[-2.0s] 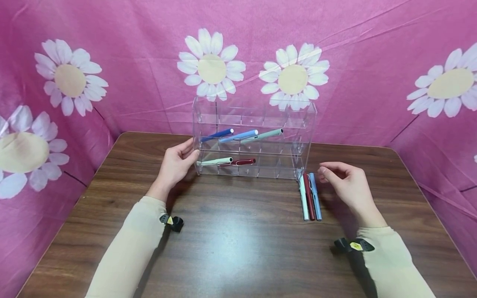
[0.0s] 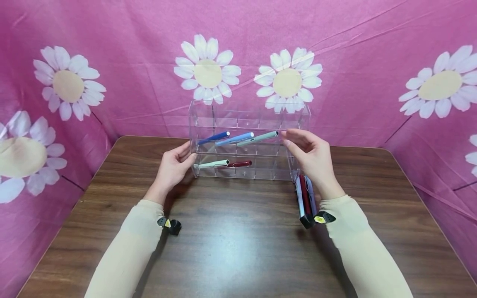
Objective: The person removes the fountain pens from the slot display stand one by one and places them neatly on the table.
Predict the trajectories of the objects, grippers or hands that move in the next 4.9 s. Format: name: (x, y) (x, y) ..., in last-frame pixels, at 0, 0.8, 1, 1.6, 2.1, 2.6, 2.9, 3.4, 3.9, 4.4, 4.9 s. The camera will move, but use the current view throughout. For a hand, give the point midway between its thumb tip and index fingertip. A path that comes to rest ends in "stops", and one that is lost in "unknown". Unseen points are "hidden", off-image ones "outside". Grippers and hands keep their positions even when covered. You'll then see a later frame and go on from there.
sage green fountain pen: (258, 138) (258, 139) (258, 139) (262, 136) (273, 133) (285, 132) (294, 140) (306, 150) (313, 160) (318, 170) (322, 183)
right hand: (291, 136) (279, 133) (278, 133) (283, 129) (298, 122) (313, 117) (317, 119) (325, 126) (330, 135) (332, 144) (330, 156)

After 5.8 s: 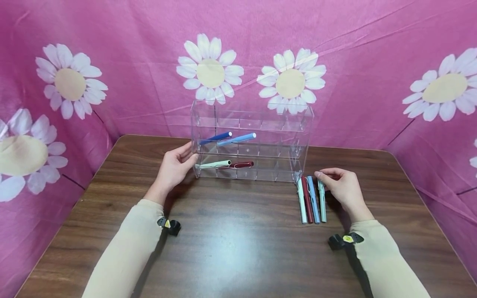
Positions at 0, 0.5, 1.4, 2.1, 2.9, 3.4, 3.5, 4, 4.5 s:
right hand: (324, 173) (321, 176) (324, 184) (330, 175) (322, 169) (312, 165) (310, 164) (293, 161) (279, 162)

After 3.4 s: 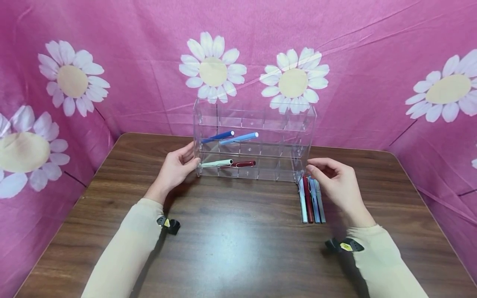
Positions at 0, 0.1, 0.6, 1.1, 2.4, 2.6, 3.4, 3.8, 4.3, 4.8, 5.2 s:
dark red fountain pen: (241, 164) (241, 164) (241, 164) (241, 164) (240, 165) (240, 164) (243, 163) (247, 159) (253, 156) (264, 160) (275, 164)
right hand: (314, 165) (312, 164) (296, 161) (281, 162) (256, 164) (255, 164) (260, 160) (266, 153) (276, 145) (284, 144) (295, 143)

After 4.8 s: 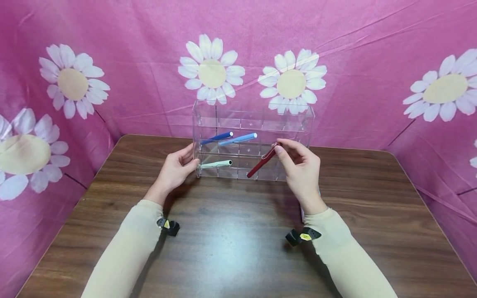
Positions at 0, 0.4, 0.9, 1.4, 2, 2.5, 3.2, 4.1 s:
dark red fountain pen: (263, 161) (274, 164) (285, 167) (294, 172) (302, 176) (312, 180) (322, 188) (328, 195)
right hand: (283, 144) (293, 144) (304, 145) (311, 146) (318, 148) (324, 152) (330, 159) (333, 167)

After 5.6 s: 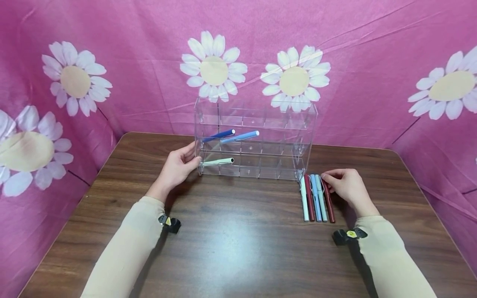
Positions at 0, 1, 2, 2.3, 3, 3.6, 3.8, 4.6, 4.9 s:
right hand: (329, 176) (335, 185) (325, 167) (317, 165) (295, 159) (287, 153) (285, 149) (275, 139) (271, 138)

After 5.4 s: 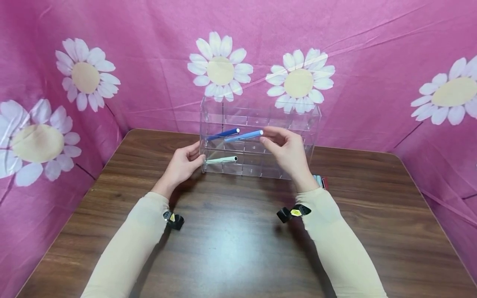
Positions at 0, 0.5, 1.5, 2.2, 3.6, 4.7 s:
light blue fountain pen with white end: (244, 137) (244, 137) (257, 132) (271, 130) (299, 158) (318, 176)
right hand: (267, 134) (263, 132) (279, 122) (294, 113) (314, 131) (330, 150)

